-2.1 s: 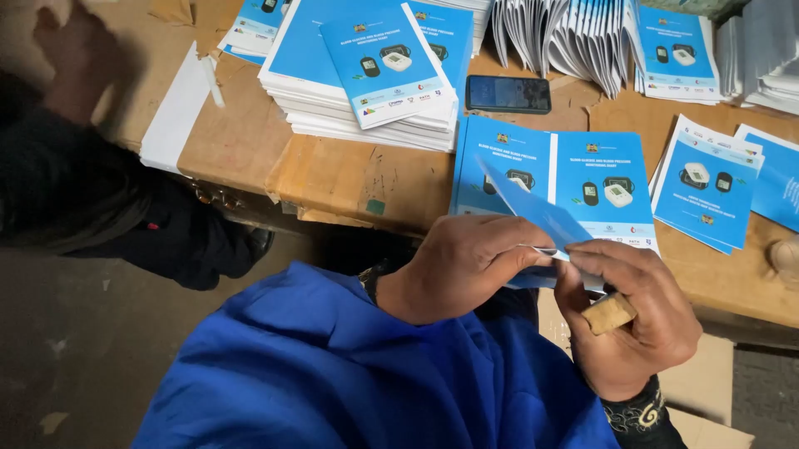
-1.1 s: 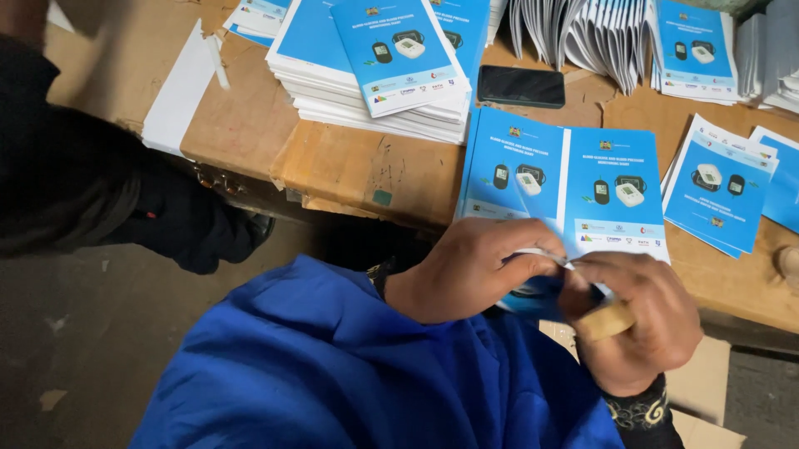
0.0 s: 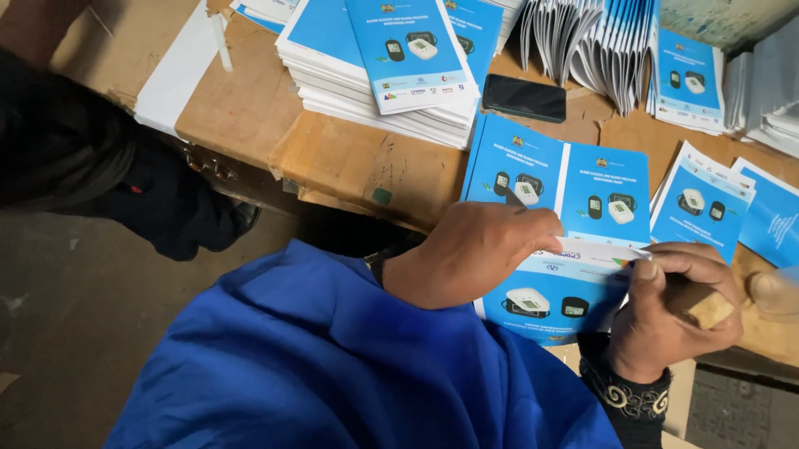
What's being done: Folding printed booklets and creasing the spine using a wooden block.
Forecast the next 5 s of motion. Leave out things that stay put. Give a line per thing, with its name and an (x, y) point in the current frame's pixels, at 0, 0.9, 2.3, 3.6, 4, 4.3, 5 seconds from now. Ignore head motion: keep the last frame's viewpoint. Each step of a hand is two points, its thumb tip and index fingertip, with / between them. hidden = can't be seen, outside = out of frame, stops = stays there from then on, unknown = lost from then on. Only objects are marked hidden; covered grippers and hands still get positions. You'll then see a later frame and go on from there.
wooden block: (705, 308) (683, 206) (591, 178) (592, 209) (601, 216) (605, 242) (594, 156)
blue monitoring diary booklet: (556, 293) (552, 235) (524, 213) (528, 205) (528, 205) (525, 205) (526, 211)
left hand: (549, 246)/(544, 242) (548, 164)/(569, 160) (538, 179)/(533, 178) (547, 214)/(535, 152) (545, 212)/(536, 154) (543, 206)/(537, 154) (544, 202)/(540, 154)
right hand: (644, 253)/(654, 264) (629, 182)/(665, 239) (567, 180)/(589, 189) (588, 216)/(566, 219) (598, 214)/(582, 210) (582, 253)/(567, 250) (588, 148)/(576, 132)

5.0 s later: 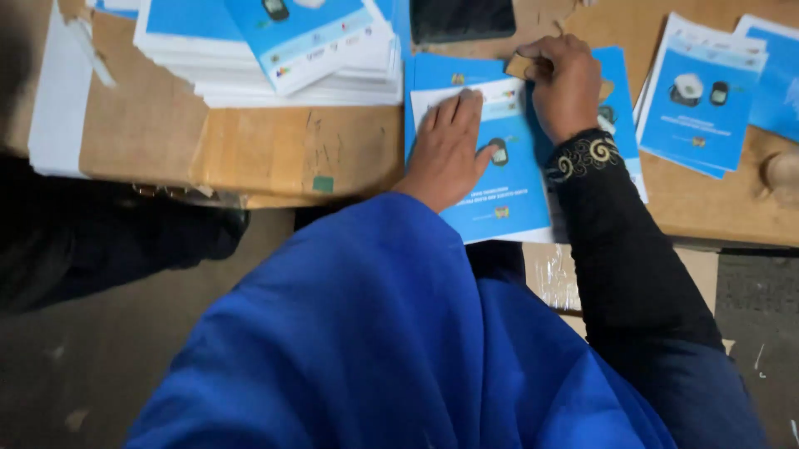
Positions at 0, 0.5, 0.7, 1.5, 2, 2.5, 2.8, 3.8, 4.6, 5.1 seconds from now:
wooden block: (549, 75) (551, 198) (581, 194) (722, 268) (766, 270) (761, 286) (762, 283) (628, 219) (660, 227) (631, 82)
blue monitoring diary booklet: (483, 162) (475, 162) (486, 159) (563, 224) (584, 219) (591, 223) (596, 220) (523, 146) (503, 197) (554, 135)
left hand: (500, 148)/(481, 93) (497, 146)/(478, 94) (476, 138)/(506, 91) (494, 238)/(483, 255) (420, 265)/(432, 282) (417, 300)/(408, 304) (416, 286)/(409, 295) (407, 176)/(408, 168) (427, 202)/(384, 221) (520, 194)/(545, 128)
right hand: (541, 67)/(521, 50) (499, 210)/(536, 182) (530, 206)/(552, 194) (660, 201)/(734, 166) (743, 284)/(706, 221) (731, 238)/(738, 259) (737, 225)/(743, 251) (559, 202)/(588, 197) (581, 203)/(607, 210) (597, 104)/(611, 100)

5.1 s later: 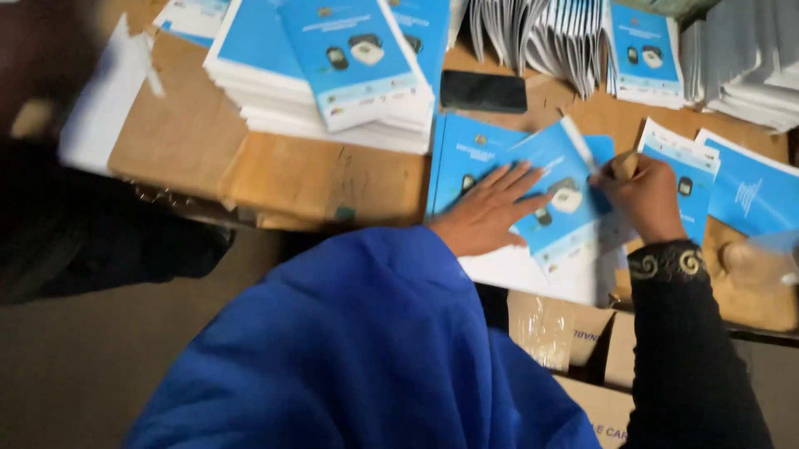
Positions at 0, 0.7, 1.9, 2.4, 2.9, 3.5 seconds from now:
wooden block: (623, 166) (604, 160) (583, 169) (530, 211) (483, 154) (528, 180)
blue monitoring diary booklet: (558, 200) (553, 178) (543, 196) (537, 191) (529, 190) (558, 189)
left hand: (525, 246)/(553, 193) (531, 238)/(547, 183) (546, 255)/(542, 227) (530, 260)/(530, 250) (524, 262)/(523, 259) (487, 187)/(493, 185)
right hand: (594, 180)/(606, 178) (570, 173)/(587, 175) (558, 168)/(581, 161) (536, 210)/(519, 204) (484, 155)/(473, 144) (503, 187)/(498, 195)

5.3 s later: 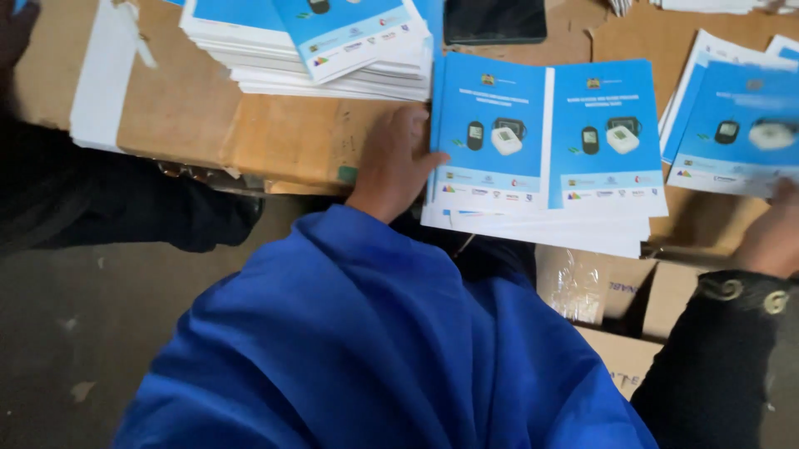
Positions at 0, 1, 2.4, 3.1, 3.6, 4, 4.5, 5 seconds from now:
wooden block: hidden (563, 189) (661, 216) (651, 223) (684, 232) (692, 239) (671, 244) (658, 243)
blue monitoring diary booklet: (747, 131) (729, 133) stops
blue monitoring diary booklet: (547, 140) (539, 148) (583, 170) (560, 171) (548, 202) (548, 204) (541, 208) (536, 209)
left hand: (443, 155)/(427, 124) (458, 171)/(443, 147) (486, 209)/(465, 205) (477, 189)/(461, 180) (488, 201)/(481, 170) (488, 196)/(483, 134) (500, 204)/(485, 136) (493, 202)/(483, 138)
right hand: (787, 180)/(783, 186) (535, 201)/(552, 169) (612, 191)/(645, 204) (605, 191)/(640, 203) (610, 207)/(635, 221) (608, 209)/(641, 226) (593, 209)/(625, 229) (586, 205)/(616, 225)

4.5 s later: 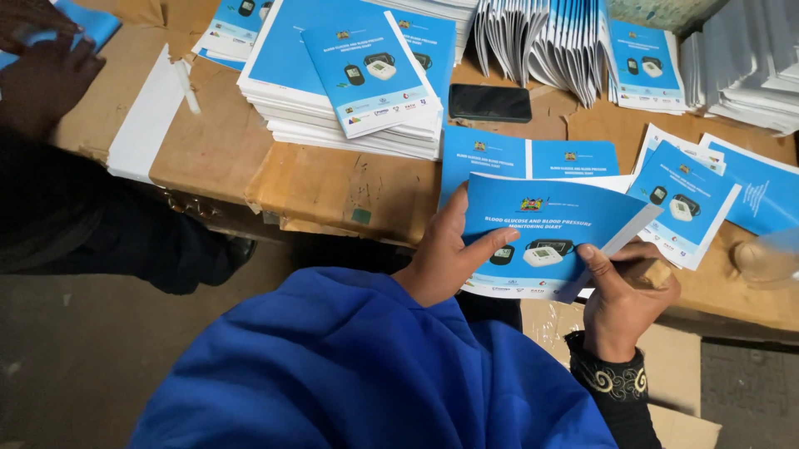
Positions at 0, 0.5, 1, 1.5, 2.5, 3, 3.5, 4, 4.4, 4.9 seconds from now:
wooden block: (647, 273) (637, 272) (628, 249) (620, 181) (584, 180) (528, 169) (522, 207) (562, 272) (558, 235) (510, 175)
blue monitoring diary booklet: (546, 237) (542, 238) (535, 228) (544, 209) (551, 205) (554, 201) (557, 201) (559, 199) (560, 201) (545, 198)
left hand: (515, 230)/(502, 179) (510, 228)/(501, 180) (503, 218)/(489, 174) (503, 221)/(516, 194) (506, 165)/(532, 179) (497, 158)/(556, 138) (505, 170)/(555, 145) (514, 191)/(549, 154) (502, 161)/(548, 150) (516, 167)/(548, 145)
right hand: (583, 245)/(609, 262) (577, 242)/(602, 258) (569, 231)/(598, 245) (573, 196)/(603, 190) (585, 180)/(593, 170) (527, 171)/(528, 162) (522, 210)/(513, 200) (573, 275)/(553, 267) (560, 238)/(544, 226) (510, 178)/(497, 171)

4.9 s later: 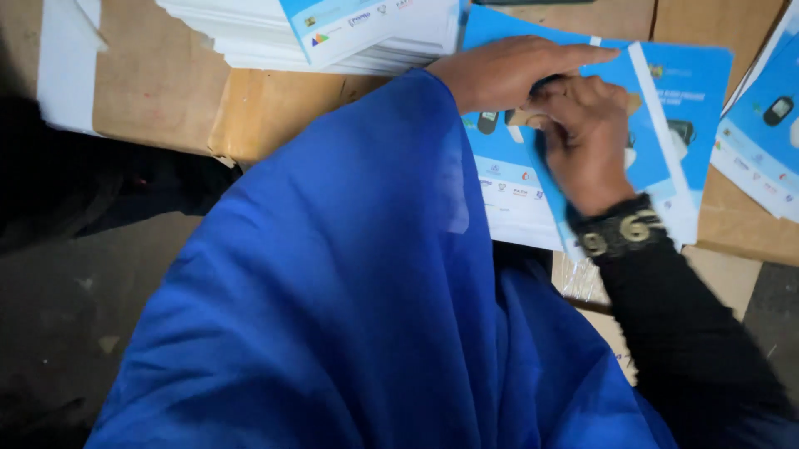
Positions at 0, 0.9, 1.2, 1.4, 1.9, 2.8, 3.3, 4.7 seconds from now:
wooden block: (549, 112) (595, 140) (583, 141) (578, 139) (642, 213) outside outside outside
blue monitoring diary booklet: (772, 118) (772, 118) (772, 118) (772, 118) (772, 118) (772, 118) outside hidden
blue monitoring diary booklet: (599, 143) (612, 156) (608, 129) (601, 101) (601, 88) outside outside outside
left hand: (560, 92)/(615, 54) (543, 94)/(535, 80) (545, 60)/(541, 46) (535, 42)/(530, 38) (542, 49)/(530, 33) (679, 146)/(692, 92) (758, 140)/(772, 102) outside
right hand: (550, 115)/(529, 108) (581, 138)/(573, 127) (578, 144)/(572, 132) (570, 130)/(555, 131) (638, 219)/(617, 217) (796, 161)/outside outside outside

